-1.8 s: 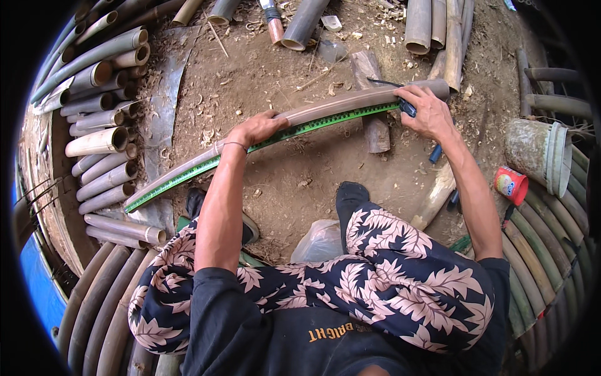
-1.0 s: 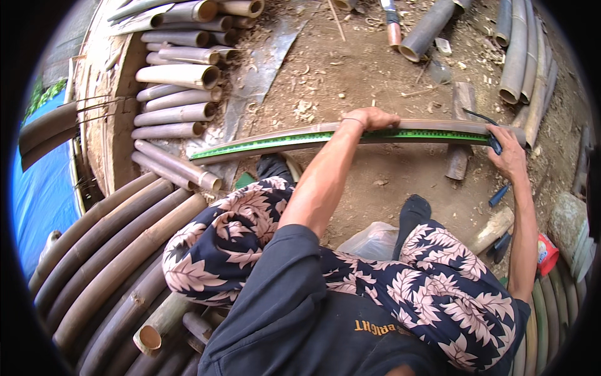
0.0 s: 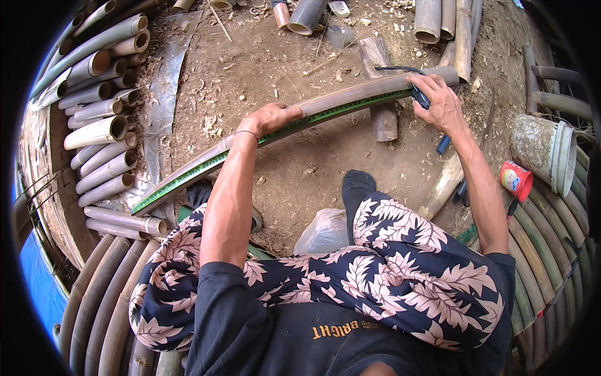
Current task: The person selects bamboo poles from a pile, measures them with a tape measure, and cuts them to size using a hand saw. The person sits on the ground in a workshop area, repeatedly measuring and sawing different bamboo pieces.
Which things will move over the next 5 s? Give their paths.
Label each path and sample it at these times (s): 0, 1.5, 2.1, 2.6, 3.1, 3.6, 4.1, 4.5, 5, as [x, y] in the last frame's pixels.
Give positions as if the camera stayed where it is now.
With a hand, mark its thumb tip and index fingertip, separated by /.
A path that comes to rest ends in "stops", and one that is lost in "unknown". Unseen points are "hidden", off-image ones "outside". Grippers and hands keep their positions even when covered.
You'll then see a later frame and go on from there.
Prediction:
long brown bamboo pole: [286, 115] [283, 115] [283, 116] [284, 113] [300, 113] [301, 111] [308, 109] [293, 114] [293, 115]
tape measure with green blade: [421, 98] [421, 97] [421, 96] [422, 96] [392, 183] [421, 199] [372, 151] [318, 136] [266, 150]
left hand: [300, 114]/[288, 113] [287, 114]/[290, 120] [289, 115]/[290, 120] [289, 114]/[289, 118] [283, 113]/[281, 119] [278, 114]/[278, 119] [280, 114]/[276, 114] [274, 117]/[278, 119] [281, 121]/[287, 119]
right hand: [420, 102]/[412, 77] [422, 100]/[414, 76] [423, 99]/[414, 75] [422, 99]/[415, 74] [385, 193]/[378, 177] [409, 192]/[405, 183] [384, 136]/[369, 134] [340, 120]/[323, 122] [285, 126]/[271, 134]

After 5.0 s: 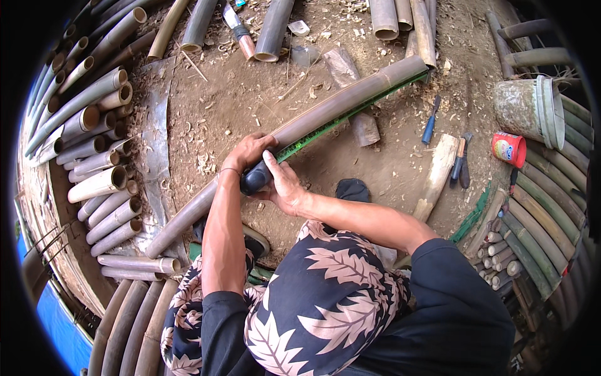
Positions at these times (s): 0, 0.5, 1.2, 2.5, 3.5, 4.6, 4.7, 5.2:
long brown bamboo pole: [277, 139] [276, 139] [268, 147] [281, 157] [337, 111] [351, 95] stops
tape measure with green blade: [256, 178] [257, 178] [384, 193] [395, 193] stops
hand saw with wooden handle: [462, 146] [462, 146] [462, 146] [367, 201] [497, 165] [417, 167] [421, 169] [411, 162]
left hand: [267, 147]/[272, 144] [269, 145]/[273, 145] [273, 137]/[272, 140] [288, 143]/[291, 146] [348, 128]/[343, 98] [371, 91]/[351, 86] stops
right hand: [269, 152]/[259, 161] [267, 152]/[261, 160] [395, 170]/[381, 173] [408, 270]/[415, 245] [489, 239]/[494, 212] [429, 249]/[439, 222] [428, 242]/[440, 216] [420, 230]/[431, 205]

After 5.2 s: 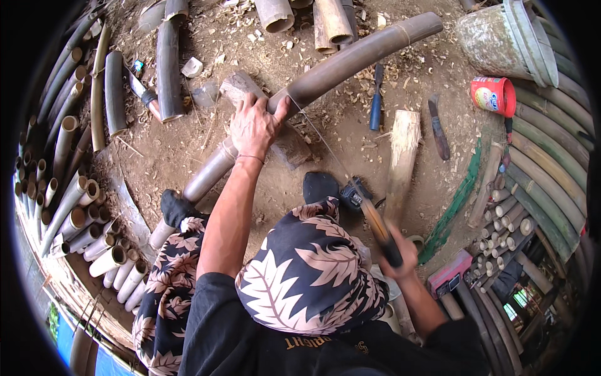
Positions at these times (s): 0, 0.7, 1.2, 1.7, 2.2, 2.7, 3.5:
hand saw with wooden handle: [346, 174] [339, 165] [350, 184] [352, 186] [340, 163] [325, 138] [354, 184]
left hand: [289, 103]/[269, 103] [284, 122]/[268, 100] [284, 124]/[269, 101] stops
right hand: [378, 243]/[385, 213] [374, 240]/[379, 209] [382, 253]/[387, 224] [384, 256]/[389, 227] [377, 234]/[382, 205] [362, 209]/[368, 179] [391, 256]/[393, 229]

